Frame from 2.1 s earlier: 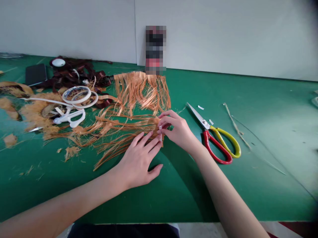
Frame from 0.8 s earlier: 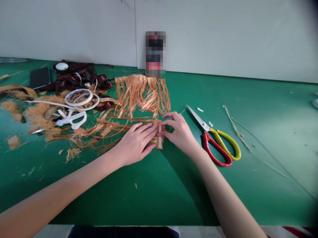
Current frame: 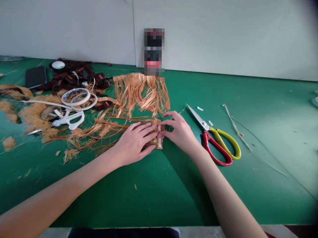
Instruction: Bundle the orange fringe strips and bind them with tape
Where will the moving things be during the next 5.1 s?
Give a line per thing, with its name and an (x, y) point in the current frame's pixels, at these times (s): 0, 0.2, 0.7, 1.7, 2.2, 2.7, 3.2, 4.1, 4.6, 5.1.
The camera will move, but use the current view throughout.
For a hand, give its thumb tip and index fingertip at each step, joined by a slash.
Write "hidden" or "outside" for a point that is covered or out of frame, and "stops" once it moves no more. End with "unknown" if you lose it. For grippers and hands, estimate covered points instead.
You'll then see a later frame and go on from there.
left hand: (155, 145)/(160, 132) (155, 145)/(160, 133) (155, 146)/(160, 133) (154, 158)/(162, 145) (152, 156)/(157, 149) (152, 149)/(157, 133) stops
right hand: (161, 131)/(159, 127) (162, 130)/(159, 126) (165, 125)/(163, 112) (162, 128)/(157, 128) (164, 123)/(161, 121) (162, 126)/(158, 128) (161, 125)/(157, 129) (158, 127)/(155, 131) (163, 127)/(158, 133) (166, 129)/(161, 133)

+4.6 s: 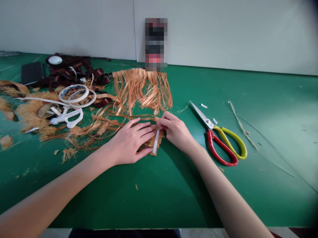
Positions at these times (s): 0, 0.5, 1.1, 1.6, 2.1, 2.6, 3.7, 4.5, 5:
orange fringe bundle with white tape: (152, 141) (152, 142) (151, 142) (149, 142) (149, 142) (149, 143) (148, 143) (149, 143) (152, 132)
left hand: (152, 149)/(159, 134) (152, 149)/(159, 133) (152, 149)/(160, 133) (153, 151)/(158, 134) (153, 151)/(159, 134) (152, 150)/(160, 133) (151, 150)/(158, 135) (152, 151)/(159, 133) (153, 148)/(154, 147)
right hand: (165, 126)/(160, 131) (168, 127)/(163, 131) (160, 124)/(161, 125) (155, 146)/(153, 148) (157, 150)/(159, 155) (159, 148)/(161, 153) (157, 148)/(157, 154) (158, 140)/(157, 144) (167, 123)/(169, 120)

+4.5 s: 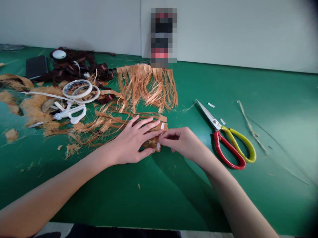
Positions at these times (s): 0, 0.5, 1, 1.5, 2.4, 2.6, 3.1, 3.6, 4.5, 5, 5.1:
orange fringe bundle with white tape: (153, 142) (156, 131) (157, 134) (158, 133) (153, 132) (153, 132) (153, 133) stops
left hand: (156, 151)/(164, 132) (157, 148)/(158, 146) (150, 147)/(159, 144) (154, 143)/(158, 138) (149, 134)/(155, 134) (150, 134)/(156, 134) (149, 137)/(154, 136) (146, 136)/(153, 137) (149, 135)/(152, 135) stops
right hand: (163, 139)/(161, 143) (173, 122)/(174, 119) (165, 121)/(167, 123) (160, 129)/(160, 128) (155, 137)/(152, 137) (157, 137)/(151, 139) (157, 140)/(151, 145) (155, 141)/(149, 146) (156, 140)/(150, 146) (155, 139)/(151, 141) (155, 139)/(151, 141)

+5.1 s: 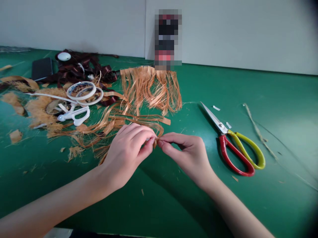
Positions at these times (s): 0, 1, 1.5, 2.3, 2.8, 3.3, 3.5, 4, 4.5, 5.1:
left hand: (152, 138)/(156, 140) (156, 147)/(163, 140) (159, 145)/(165, 135) (158, 146)/(161, 136) (159, 146)/(163, 136) (159, 146)/(163, 135) (158, 146)/(162, 136) (159, 146)/(163, 135) (159, 147)/(163, 135) (161, 150)/(164, 136)
right hand: (159, 144)/(155, 146) (171, 129)/(173, 133) (171, 133)/(171, 134) (170, 136)/(161, 138) (171, 138)/(161, 140) (173, 136)/(165, 140) (174, 139)/(163, 140) (174, 141)/(164, 141) (164, 137)/(170, 132) (171, 134)/(168, 136)

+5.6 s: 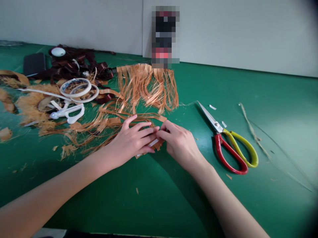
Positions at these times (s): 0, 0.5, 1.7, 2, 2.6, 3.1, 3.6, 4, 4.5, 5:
right hand: (169, 136)/(159, 140) (164, 135)/(157, 139) (165, 136)/(158, 141) (166, 136)/(160, 142) (165, 137)/(158, 142) (168, 138)/(160, 142) (165, 137)/(157, 142) (160, 138)/(154, 140) (165, 139)/(158, 144) (167, 138)/(161, 145)

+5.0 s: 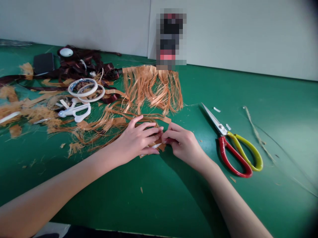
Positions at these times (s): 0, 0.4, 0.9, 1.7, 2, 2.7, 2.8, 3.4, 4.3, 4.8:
orange fringe bundle with white tape: (156, 145) (156, 146) (156, 145) (156, 144) (157, 144) (159, 141) (159, 141) (161, 140) (161, 136) (160, 136)
left hand: (160, 151)/(162, 137) (160, 151)/(162, 137) (160, 151)/(163, 135) (160, 151)/(163, 135) (161, 152)/(163, 134) (158, 150)/(163, 141) (156, 147)/(164, 140) (158, 145)/(162, 144) (153, 146)/(164, 143) (154, 140)/(162, 138)
right hand: (172, 139)/(165, 146) (172, 140)/(165, 147) (166, 137)/(167, 126) (166, 138)/(166, 140) (165, 138)/(171, 134) (169, 131)/(170, 132) (167, 133)/(170, 133) (162, 137)/(165, 128) (165, 140)/(167, 125) (165, 141)/(166, 119)

